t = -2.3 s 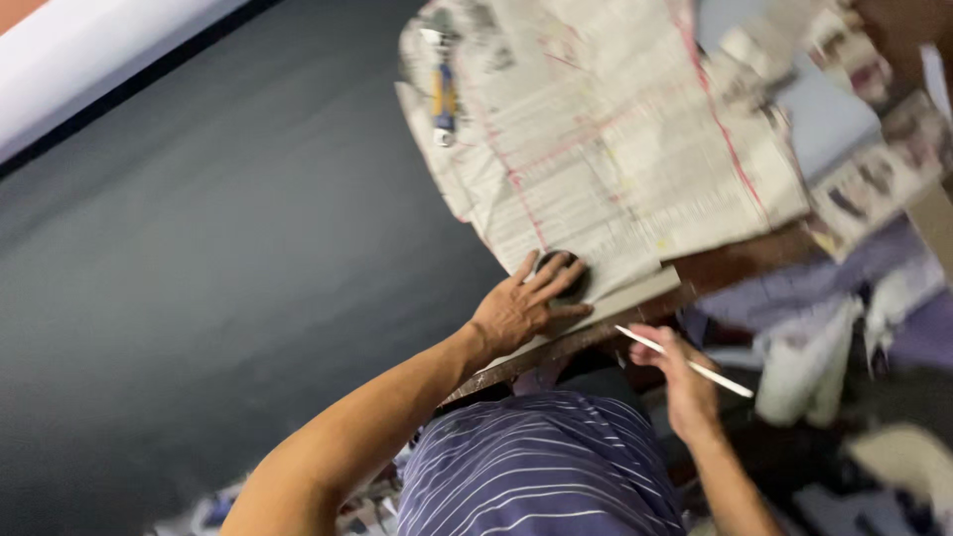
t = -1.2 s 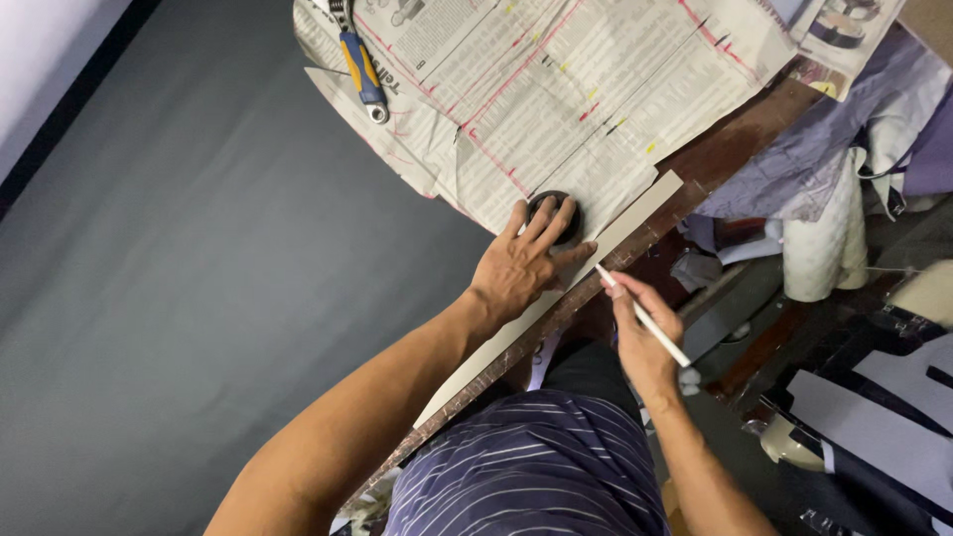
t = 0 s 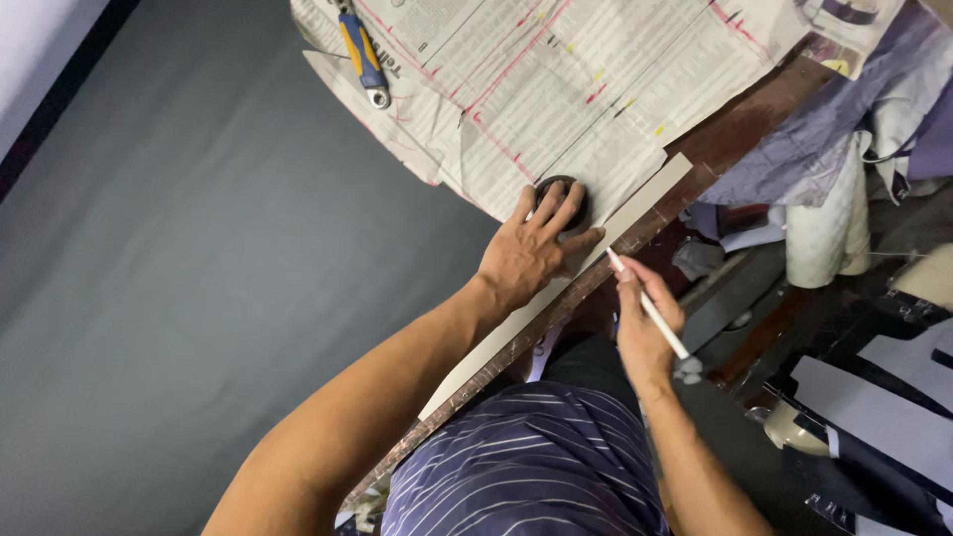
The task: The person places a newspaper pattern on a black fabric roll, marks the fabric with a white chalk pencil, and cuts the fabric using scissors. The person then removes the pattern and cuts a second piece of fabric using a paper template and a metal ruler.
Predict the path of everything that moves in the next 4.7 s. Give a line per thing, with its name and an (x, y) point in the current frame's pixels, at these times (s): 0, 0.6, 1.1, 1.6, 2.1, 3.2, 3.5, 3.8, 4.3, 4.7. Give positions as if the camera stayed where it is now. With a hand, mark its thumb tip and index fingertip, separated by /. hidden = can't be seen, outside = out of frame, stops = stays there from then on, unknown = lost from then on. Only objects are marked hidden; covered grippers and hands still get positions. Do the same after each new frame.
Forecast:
white chalk pencil: (648, 304) (703, 339) (616, 306) (627, 151) (564, 80) (559, 18) stops
long beige strip ruler: (543, 295) (578, 261) (532, 313) (485, 62) (444, 10) outside stops
newspaper pattern with red markings: (548, 67) (548, 67) (548, 67) (548, 67) (548, 67) (510, 10) (471, 50) (471, 73) (504, 43) outside
left hand: (569, 279)/(605, 228) (574, 290)/(576, 230) (522, 348)/(515, 307) (424, 264)/(399, 201) (383, 238)/(353, 202) (740, 51)/outside (615, 111)/(601, 120) (639, 127)/(630, 131) (741, 83)/outside (835, 30)/outside
right hand: (624, 278)/(619, 262) (675, 310)/(665, 293) (594, 310)/(583, 270) (591, 158)/(601, 115) (526, 79)/(535, 34) (721, 26)/outside outside outside outside outside

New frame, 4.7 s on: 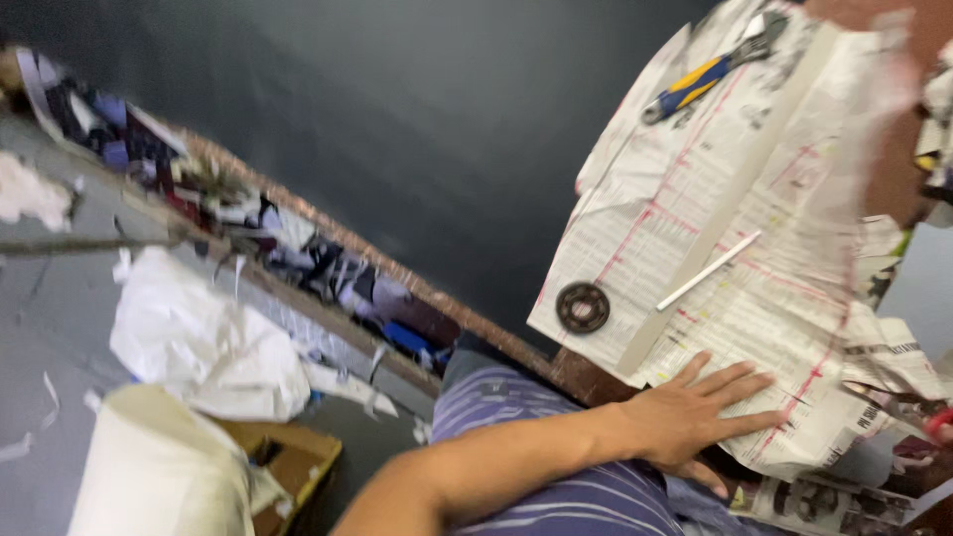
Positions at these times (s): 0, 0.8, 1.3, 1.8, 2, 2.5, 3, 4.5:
newspaper pattern with red markings: (752, 246) (705, 256) stops
red and black handled scissors: (916, 414) (618, 417) (618, 410) (615, 408) (614, 406) (603, 401) (602, 414) (450, 405)
black fabric sheet on a roll: (387, 127) (387, 127) (387, 127) (387, 127) (387, 127) (387, 127) (387, 127) (400, 32)
left hand: (723, 494)/(779, 414) (545, 369)/(553, 369) (547, 365)/(553, 366) (548, 367)/(552, 368) (548, 367)/(552, 369) (547, 369)/(551, 372) (552, 368)/(545, 372) (453, 309)/(496, 238)
right hand: (853, 417)/(865, 370) (641, 478)/(639, 446) (636, 471)/(638, 432) (633, 468)/(640, 431) (633, 466)/(640, 433) (614, 454)/(621, 425) (607, 470)/(614, 439) (403, 433)/(425, 420)

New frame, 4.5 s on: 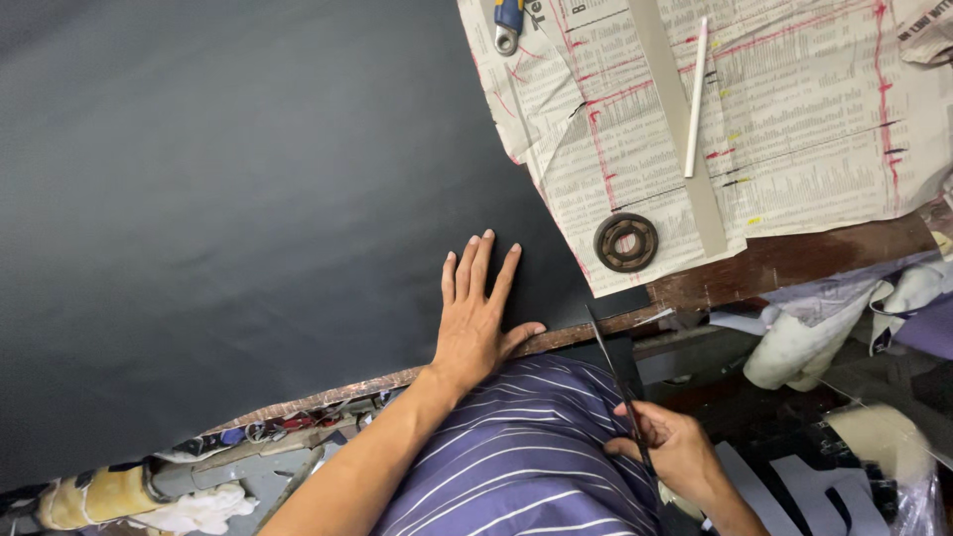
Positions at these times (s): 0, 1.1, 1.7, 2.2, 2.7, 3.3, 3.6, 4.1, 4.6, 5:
red and black handled scissors: (621, 390) (619, 379) (612, 349) (607, 334) (608, 324) (603, 315) (597, 306) (588, 290) (586, 277) (584, 264)
black fabric sheet on a roll: (283, 186) (279, 204) (259, 213) (265, 221) (242, 222) (251, 215) (252, 214) (238, 206) (229, 206) (220, 212)
left hand: (544, 328)/(515, 245) (544, 331)/(515, 244) (542, 329)/(513, 241) (542, 327)/(512, 241) (520, 214)/(549, 173) (490, 166)/(515, 129) (484, 163)/(505, 121) (482, 164)/(502, 120) stops
right hand: (609, 444)/(613, 416) (603, 426)/(611, 400) (601, 403)/(608, 378) (596, 387)/(603, 364) (599, 379)/(605, 357) (594, 372)/(600, 348) (589, 363)/(596, 341) (579, 346)/(585, 326) (578, 336)/(585, 316) (578, 322)/(589, 304)

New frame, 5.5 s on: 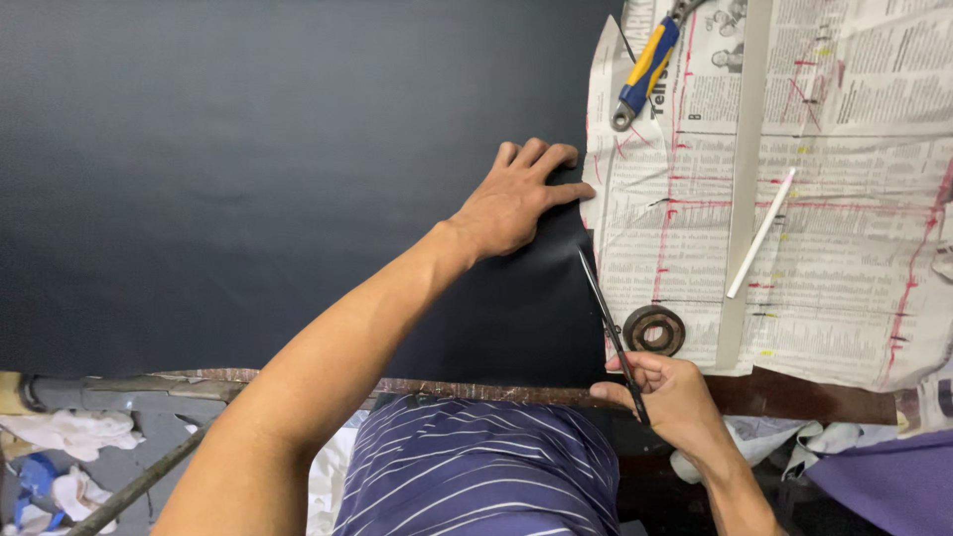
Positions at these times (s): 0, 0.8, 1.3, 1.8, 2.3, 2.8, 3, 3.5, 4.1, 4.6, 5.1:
red and black handled scissors: (614, 333) (607, 316) (595, 310) (589, 312) (589, 315) (579, 308) (572, 303) (558, 284) (556, 263) (556, 237) (555, 212)
black fabric sheet on a roll: (298, 194) (274, 181) (274, 144) (278, 95) (305, 73) (297, 77) (296, 69) (289, 34) (292, 12) outside outside
left hand: (536, 209)/(590, 190) (531, 197)/(589, 172) (543, 157)/(586, 123) (580, 62)/(595, 43) (592, 41)/(601, 28) (595, 41)/(603, 24) (591, 41)/(601, 24) (589, 40)/(603, 19) (588, 35)/(600, 17) (584, 36)/(597, 18) (585, 29)/outside
right hand: (595, 388)/(606, 372) (588, 371)/(599, 357) (573, 366)/(587, 355) (567, 366)/(580, 357) (564, 364)/(579, 356) (555, 359)/(567, 351) (543, 351)/(558, 342) (529, 331)/(542, 320) (522, 310)/(535, 300) (518, 282)/(532, 274) (516, 254)/(531, 247)

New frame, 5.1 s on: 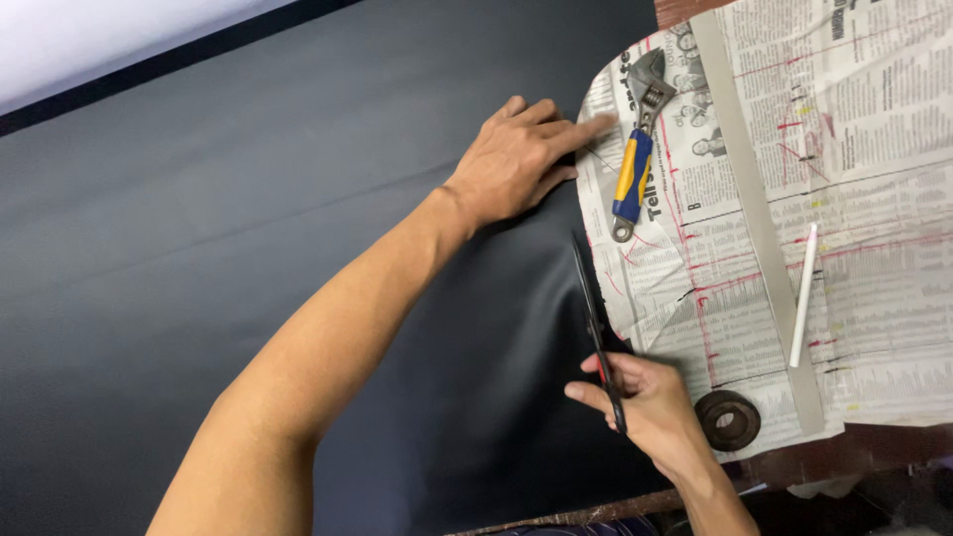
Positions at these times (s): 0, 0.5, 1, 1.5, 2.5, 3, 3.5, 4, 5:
red and black handled scissors: (597, 335) (594, 329) (593, 323) (589, 311) (586, 270) (577, 252) (564, 242) (549, 223) (526, 194)
black fabric sheet on a roll: (290, 275) (281, 275) (288, 268) (289, 264) (300, 125) stops
left hand: (574, 173)/(606, 116) (580, 170)/(601, 123) (587, 150)/(606, 111) (585, 148)/(611, 107) (576, 137)/(636, 67) (576, 136)/(638, 64) (576, 138)/(640, 67) (577, 133)/(640, 68) (593, 140)/(610, 61)
right hand: (573, 394)/(583, 374) (572, 386)/(580, 369) (569, 381)/(579, 364) (563, 368)/(573, 352) (583, 366)/(583, 361) (577, 343)/(582, 350) (549, 305)/(559, 302) (517, 274)/(535, 269) (481, 225)/(498, 241)

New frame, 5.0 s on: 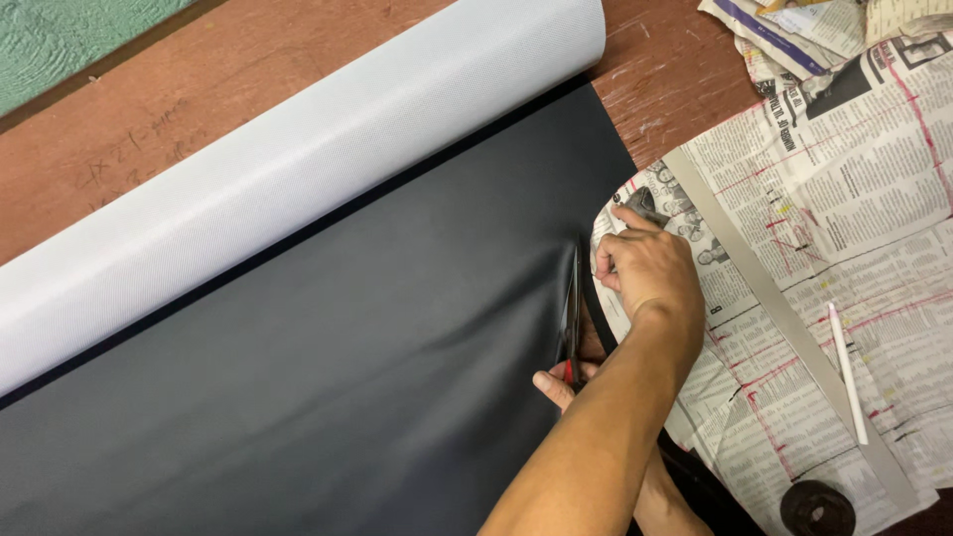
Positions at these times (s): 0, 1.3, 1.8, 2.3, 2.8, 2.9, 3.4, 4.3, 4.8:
red and black handled scissors: (572, 339) (540, 293) (537, 276) (536, 266) (536, 252) (538, 248) (545, 237) (836, 526) hidden
black fabric sheet on a roll: (343, 387) (343, 387) (343, 387) (343, 387) (343, 387) (343, 387) (343, 387) (344, 486) outside
left hand: (621, 279)/(617, 211) (636, 272)/(610, 210) (637, 272)/(610, 209) (636, 275)/(610, 211) (642, 266)/(608, 211) (637, 266)/(607, 209) (640, 270)/(609, 210) (604, 359)/(596, 322) outside/(630, 531)
right hand: (538, 379)/(556, 389) (500, 331)/(509, 336) (491, 322)/(498, 324) (483, 315)/(487, 315) (471, 300)/(472, 298) (469, 297)/(469, 295) (482, 304)/(480, 300) outside/(835, 513) outside

